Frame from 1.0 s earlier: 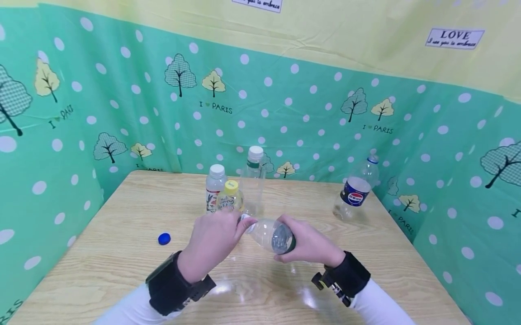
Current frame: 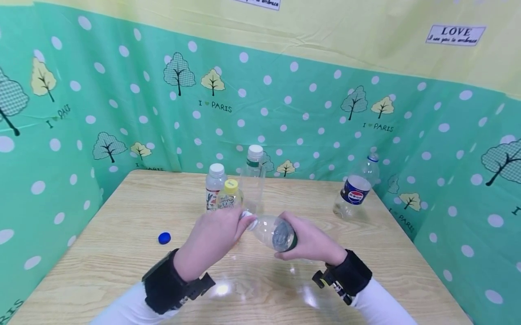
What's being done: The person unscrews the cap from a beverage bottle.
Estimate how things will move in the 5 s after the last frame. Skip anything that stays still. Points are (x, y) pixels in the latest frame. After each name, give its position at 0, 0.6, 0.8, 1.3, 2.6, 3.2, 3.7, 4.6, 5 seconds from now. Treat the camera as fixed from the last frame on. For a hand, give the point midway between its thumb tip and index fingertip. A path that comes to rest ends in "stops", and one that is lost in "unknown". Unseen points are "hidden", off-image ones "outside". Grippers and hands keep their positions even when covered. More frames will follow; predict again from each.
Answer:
left hand: (243, 224) (255, 211) (249, 220) (241, 227) (243, 225) (247, 218) (244, 227) (252, 212) (246, 220)

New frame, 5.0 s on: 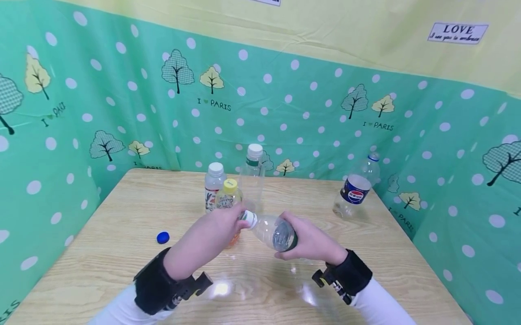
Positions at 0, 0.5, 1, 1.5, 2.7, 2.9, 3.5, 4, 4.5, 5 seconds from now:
left hand: (245, 220) (237, 224) (248, 211) (248, 215) (247, 218) (244, 219) (250, 209) (245, 218) (240, 221) (251, 212)

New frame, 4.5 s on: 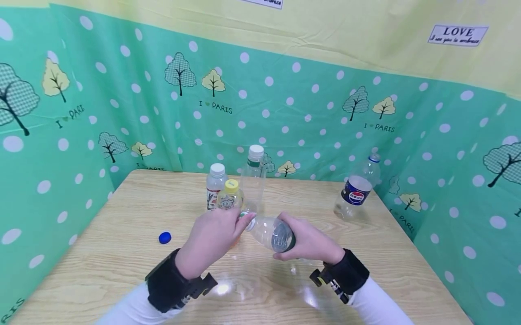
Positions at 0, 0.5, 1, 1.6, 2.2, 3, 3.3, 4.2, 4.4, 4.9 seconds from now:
white bottle cap with green logo: (246, 218) (250, 213) (247, 214) (253, 213) (246, 216) (237, 209) (185, 182) (155, 234) (155, 234) (151, 238)
left hand: (241, 221) (252, 212) (244, 220) (252, 212) (244, 220) (233, 213) (185, 186) (144, 238) (144, 239) (170, 221)

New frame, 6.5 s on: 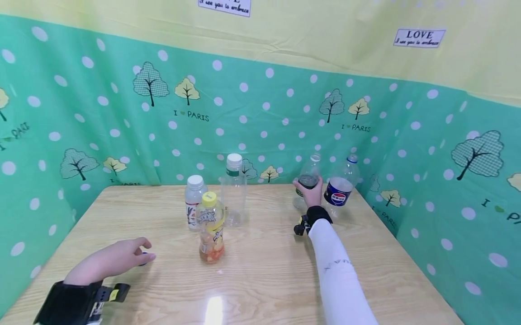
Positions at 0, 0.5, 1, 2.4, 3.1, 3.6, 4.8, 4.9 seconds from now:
juice bottle with yellow and orange label: (211, 230) (211, 230) (211, 230) (206, 229) (207, 228) (207, 227) (223, 232) (231, 240)
yellow bottle cap: (209, 199) (209, 199) (209, 199) (206, 198) (207, 196) (206, 195) (212, 199) (217, 208)
right hand: (306, 177) (296, 179) (284, 252) (194, 230) (192, 230) (192, 229) (210, 238) (220, 245)

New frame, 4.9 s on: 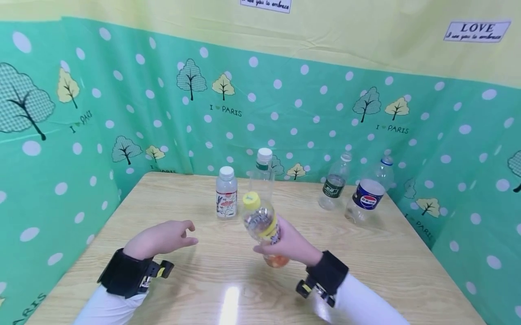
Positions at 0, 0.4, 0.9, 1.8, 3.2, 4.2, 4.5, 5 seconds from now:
juice bottle with yellow and orange label: (265, 231) (280, 244) (278, 240) (279, 237) (282, 236) stops
yellow bottle cap: (252, 200) (258, 216) (256, 218) (251, 218) (252, 224) (256, 223) stops
left hand: (191, 240) (205, 236) (254, 220) (249, 218) (250, 226) (254, 223) stops
right hand: (250, 236) (264, 249) (264, 247) (266, 248) (270, 245) (272, 243) stops

